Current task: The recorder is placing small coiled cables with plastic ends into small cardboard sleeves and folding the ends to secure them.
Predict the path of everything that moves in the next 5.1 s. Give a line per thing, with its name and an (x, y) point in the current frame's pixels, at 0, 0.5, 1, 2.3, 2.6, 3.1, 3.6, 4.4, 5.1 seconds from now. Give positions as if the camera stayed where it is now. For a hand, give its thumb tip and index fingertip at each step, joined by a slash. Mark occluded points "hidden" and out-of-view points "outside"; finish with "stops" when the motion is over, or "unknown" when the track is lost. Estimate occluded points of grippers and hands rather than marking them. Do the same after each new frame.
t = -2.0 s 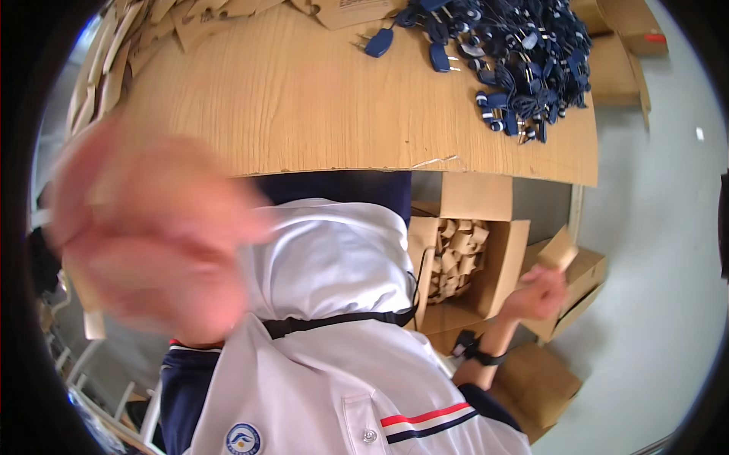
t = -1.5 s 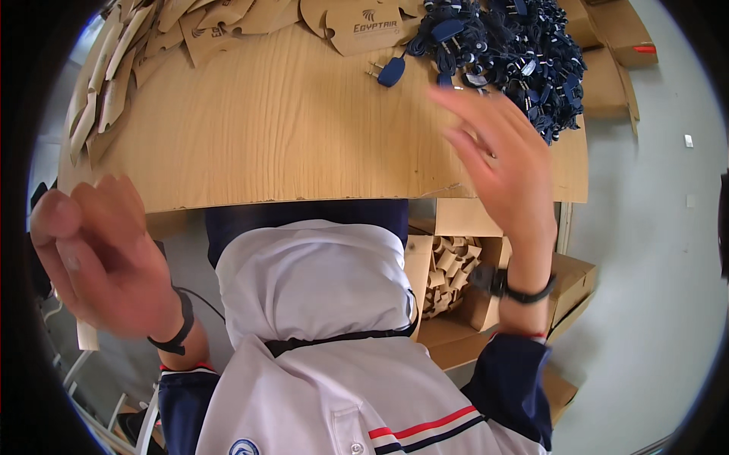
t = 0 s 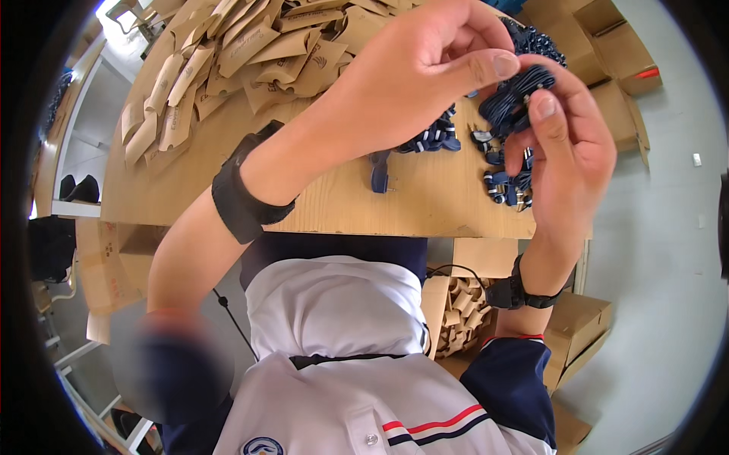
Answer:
coiled dark blue cable: (515, 97) (543, 85) (612, 72) (379, 212) (389, 196) (357, 210) hidden hidden hidden
brown cardboard sleeve: hidden hidden (276, 142) (350, 230) (352, 224) (354, 220) (351, 226) (367, 131) (418, 234)
left hand: (526, 80)/(502, 38) (424, 104)/(434, 70) (260, 166)/(264, 141) (408, 271)/(411, 215) (404, 261)/(412, 213) (384, 247)/(379, 225) (368, 251)/(378, 222) (360, 210)/(392, 151) (371, 239)/(361, 202)
right hand: (534, 87)/(520, 61) (558, 78)/(555, 53) (650, 79)/(656, 48) (414, 200)/(384, 175) (413, 200)/(398, 166) (371, 240)/(360, 219) (383, 230)/(368, 208) (431, 222)/(433, 178) (385, 258)/(333, 252)

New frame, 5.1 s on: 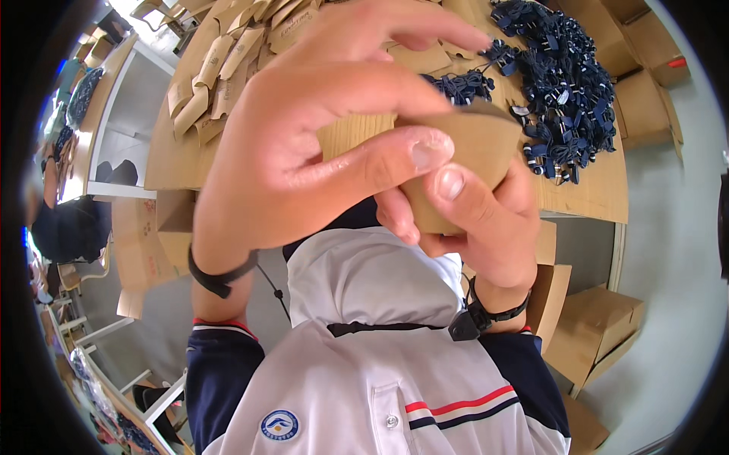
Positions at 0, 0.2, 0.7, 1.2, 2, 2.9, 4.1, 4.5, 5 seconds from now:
brown cardboard sleeve: (469, 154) (479, 174) (476, 243) (483, 203) (488, 144) (456, 265) hidden hidden hidden
coiled dark blue cable: hidden hidden hidden hidden hidden (420, 79) (420, 79) (413, 85) (437, 90)
left hand: (430, 149)/(417, 133) (438, 174)/(422, 164) (470, 255)/(465, 131) (470, 193)/(488, 178) (476, 128)/(484, 127) (466, 247)/(481, 240) (370, 189)/(358, 131) (355, 184)/(358, 134) (360, 174)/(368, 134)
right hand: (442, 173)/(393, 172) (427, 190)/(392, 169) (412, 251)/(408, 215) (497, 172)/(499, 119) (487, 150)/(494, 134) (445, 294)/(438, 259) (560, 272)/(586, 264) (434, 69)/(430, 54) (441, 85)/(438, 73)

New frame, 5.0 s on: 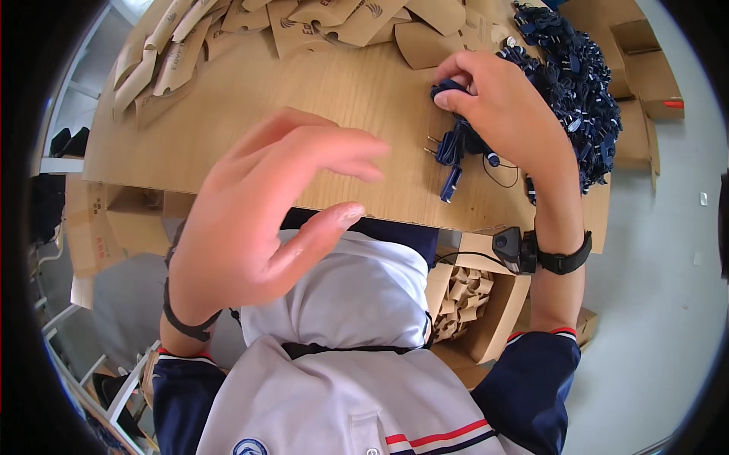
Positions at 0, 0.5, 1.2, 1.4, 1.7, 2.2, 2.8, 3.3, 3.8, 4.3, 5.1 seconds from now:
coiled dark blue cable: (448, 91) (565, 37) (624, 30) (612, 20) (621, 31) (536, 69) hidden hidden (429, 166) (358, 153) hidden
brown cardboard sleeve: hidden hidden hidden hidden hidden hidden (210, 121) (407, 181) (363, 191) (354, 175) (338, 105)
left hand: (344, 203)/(366, 148) (476, 82)/(503, 3) outside/(643, 13) outside/(599, 3) (596, 23)/(587, 19) (420, 127)/(415, 120) (198, 159)/(208, 111) (465, 215)/(461, 164) (447, 232)/(453, 147) (405, 215)/(416, 176) (349, 54)/(437, 75)
right hand: (454, 86)/(451, 71) (609, 24)/(602, 19) unknown

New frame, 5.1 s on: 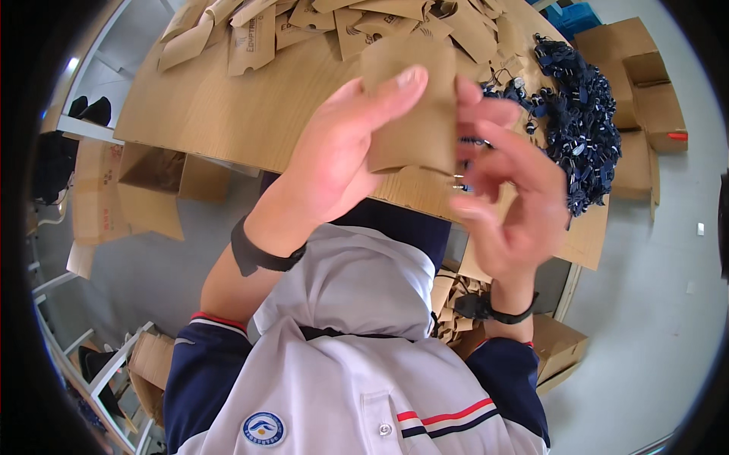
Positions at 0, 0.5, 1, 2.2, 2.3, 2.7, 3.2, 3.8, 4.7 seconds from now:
brown cardboard sleeve: (410, 108) (526, 97) (525, 163) (487, 235) (507, 196) (504, 199) (501, 202) (473, 273) (432, 351)
left hand: (431, 73)/(480, 97) (491, 159)/(511, 114) (433, 221)/(493, 203) (480, 231)/(494, 153) (482, 213)/(514, 127) (496, 220)/(514, 215) (505, 202)/(519, 160) (532, 200)/(554, 177) (443, 340)/(462, 334)
right hand: (459, 180)/(487, 135) (551, 187)/(550, 154) (549, 150)/(492, 118) (429, 255)/(445, 205) (452, 231)/(462, 168) (513, 200)/(514, 152) (515, 199)/(517, 191) (550, 203)/(551, 197) (448, 367)/(435, 339)

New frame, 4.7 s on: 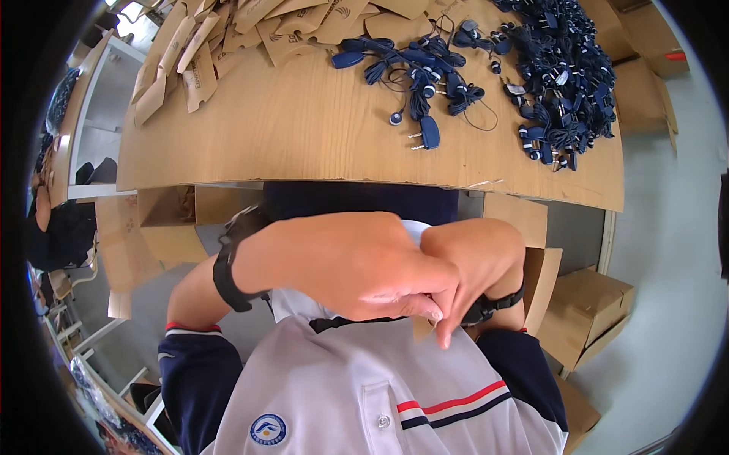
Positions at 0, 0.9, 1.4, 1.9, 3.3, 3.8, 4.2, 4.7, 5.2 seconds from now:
coiled dark blue cable: (367, 50) (350, 53) (341, 55) outside outside hidden (319, 114) hidden hidden
brown cardboard sleeve: hidden hidden hidden hidden (156, 103) (242, 124) (356, 137) (347, 150) (316, 103)
left hand: (424, 316)/(443, 307) (344, 231)/(285, 145) (297, 211)/(232, 110) (278, 126)/(248, 12) (147, 132)/(144, 107) (265, 130)/(273, 72) (408, 165)/(403, 113) (391, 168)/(401, 150) (329, 110)/(378, 102)
right hand: (451, 345)/(433, 315) (538, 275)/(568, 265) (350, 58)/(351, 44) outside outside unknown

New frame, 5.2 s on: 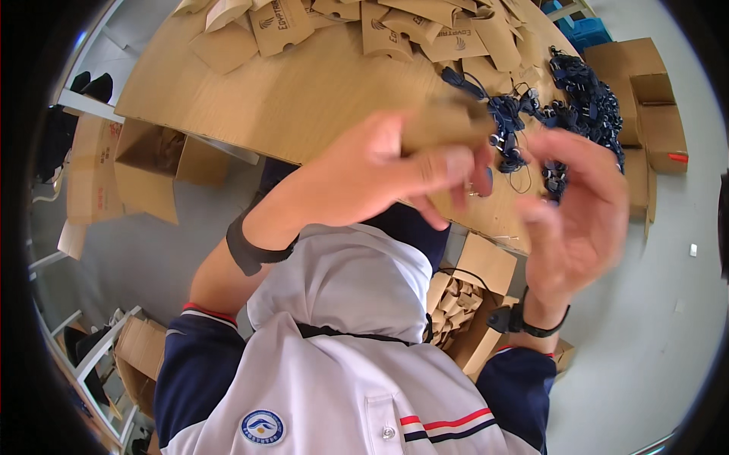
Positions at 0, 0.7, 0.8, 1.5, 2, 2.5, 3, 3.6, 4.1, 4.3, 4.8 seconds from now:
brown cardboard sleeve: (444, 131) (626, 151) (626, 148) (602, 171) (572, 207) (555, 208) (589, 221) (573, 182) (555, 149) (541, 249) hidden
left hand: (480, 157)/(489, 155) (585, 280)/(607, 184) (589, 271)/(609, 186) (542, 231)/(542, 205) (544, 204)/(515, 176) (521, 245)/(603, 150) (518, 227)/(564, 225) (548, 193)/(541, 173) (536, 204)/(576, 173) (522, 231)/(536, 216) (490, 337)/(486, 315)
right hand: (482, 212)/(516, 148) (587, 266)/(619, 219) (590, 262)/(619, 218) (569, 224)/(547, 124) (493, 183)/(525, 143) (498, 247)/(501, 195) (550, 216)/(568, 151) (548, 204)/(550, 197) (548, 212)/(548, 186) (515, 229)/(534, 197) (453, 279)/(449, 251)

